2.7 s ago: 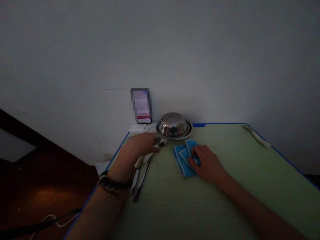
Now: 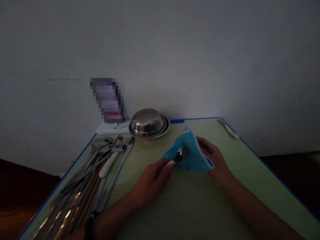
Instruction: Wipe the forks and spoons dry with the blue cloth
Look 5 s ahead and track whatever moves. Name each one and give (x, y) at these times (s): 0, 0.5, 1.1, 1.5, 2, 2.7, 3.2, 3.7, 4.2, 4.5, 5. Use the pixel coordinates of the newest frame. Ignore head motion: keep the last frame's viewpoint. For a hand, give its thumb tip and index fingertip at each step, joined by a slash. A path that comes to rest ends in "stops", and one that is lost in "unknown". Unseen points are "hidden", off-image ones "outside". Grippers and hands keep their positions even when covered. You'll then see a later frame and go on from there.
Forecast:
blue cloth: (190, 152) (185, 160) (202, 135) (182, 152) (183, 152) (188, 142) (188, 143) (193, 146) (185, 151) stops
white-handled fork: (174, 162) (171, 169) (167, 153) (173, 161) (173, 170) (167, 153) (167, 154) (165, 153) (160, 148) stops
left hand: (173, 166)/(177, 169) (176, 171)/(182, 172) (168, 159)/(167, 154) (174, 168)/(171, 165) (178, 175)/(178, 183) (168, 161)/(165, 174) (169, 160)/(165, 173) (168, 159)/(164, 172) (163, 156)/(161, 169) (161, 154)/(164, 169) (163, 155)/(168, 164)
right hand: (197, 145)/(189, 141) (185, 156)/(185, 160) (220, 130)/(205, 125) (189, 151)/(183, 144) (190, 148)/(189, 163) (214, 129)/(204, 129) (206, 137)/(205, 137) (180, 165)/(184, 159) (186, 167)/(184, 166) (184, 172)/(182, 166) (192, 169)/(187, 169)

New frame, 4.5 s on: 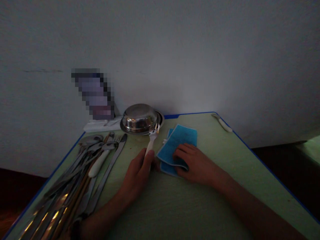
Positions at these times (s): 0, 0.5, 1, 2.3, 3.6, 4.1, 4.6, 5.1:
blue cloth: (178, 147) (179, 146) (176, 148) (201, 122) (189, 172) (196, 180) (190, 169) (191, 147)
white-handled fork: (150, 145) (152, 146) (152, 146) (160, 151) (171, 169) (174, 174) (171, 166) (167, 163)
left hand: (153, 150)/(157, 166) (156, 152)/(161, 161) (156, 151)/(159, 162) (162, 159)/(159, 173) (167, 177)/(163, 183) (171, 180)/(165, 188) (170, 172)/(166, 184) (168, 170)/(164, 181)
right hand: (178, 168)/(175, 161) (185, 164)/(180, 164) (182, 152)/(180, 152) (213, 123)/(211, 120) (178, 158)/(184, 163) (183, 172)/(177, 165) (180, 151)/(181, 157) (198, 133)/(191, 129)

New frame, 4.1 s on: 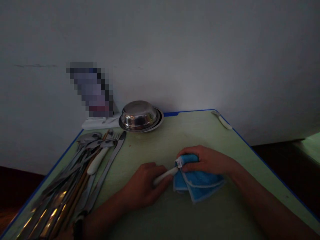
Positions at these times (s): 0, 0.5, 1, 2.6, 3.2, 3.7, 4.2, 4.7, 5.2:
blue cloth: (196, 177) (190, 166) (191, 145) hidden (161, 135) (159, 140) (161, 134) (167, 133) (164, 137)
white-handled fork: (174, 171) (171, 163) (167, 160) (167, 157) (157, 157) (153, 156) (160, 150) (165, 147) (161, 162)
left hand: (171, 178)/(165, 186) (170, 170)/(166, 181) (168, 167)/(164, 178) (167, 166)/(166, 175) (161, 159)/(163, 168) (157, 155)/(160, 170) (159, 158)/(156, 175) (155, 160)/(157, 150) (163, 166)/(171, 164)
right hand: (183, 170)/(177, 163) (180, 149)/(181, 155) (198, 130)/(191, 127) unknown

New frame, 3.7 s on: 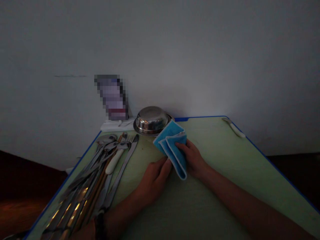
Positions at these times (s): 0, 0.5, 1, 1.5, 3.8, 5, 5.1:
blue cloth: (172, 145) (174, 139) (180, 138) (176, 142) (178, 145) (177, 139) (177, 140)
white-handled fork: (167, 161) (174, 155) (179, 152) (175, 167) (174, 153) (181, 154) (181, 153)
left hand: (172, 160)/(173, 174) (173, 163)/(170, 180) (170, 165)/(172, 155) (177, 171)/(184, 169) (179, 179)/(183, 171) (175, 178)/(183, 166) (175, 175)/(179, 161)
right hand: (176, 143)/(174, 140) (183, 135)/(174, 137) (184, 135)/(181, 135) (181, 138)/(177, 137) (182, 137)/(173, 138) (186, 134)/(173, 135) (185, 134)/(173, 135)

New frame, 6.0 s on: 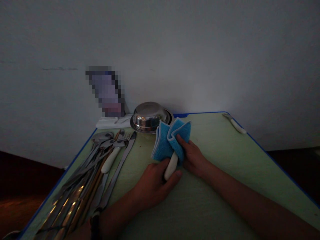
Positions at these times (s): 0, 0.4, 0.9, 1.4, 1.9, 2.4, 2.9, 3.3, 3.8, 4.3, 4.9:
white-handled fork: (174, 159) (178, 154) (180, 155) (179, 155) (175, 154) (177, 155) (181, 155) stops
left hand: (180, 173)/(174, 177) (177, 173)/(173, 183) (180, 178)/(172, 187) (178, 177)/(169, 186) (172, 167)/(168, 179) (176, 173)/(171, 184) (176, 179)/(175, 185) (178, 182)/(174, 189) (179, 183)/(174, 190) stops
right hand: (177, 135)/(171, 136) (183, 131)/(172, 133) (182, 131)/(169, 133) (184, 130)/(170, 133) (178, 135)/(173, 134) (183, 131)/(172, 132) stops

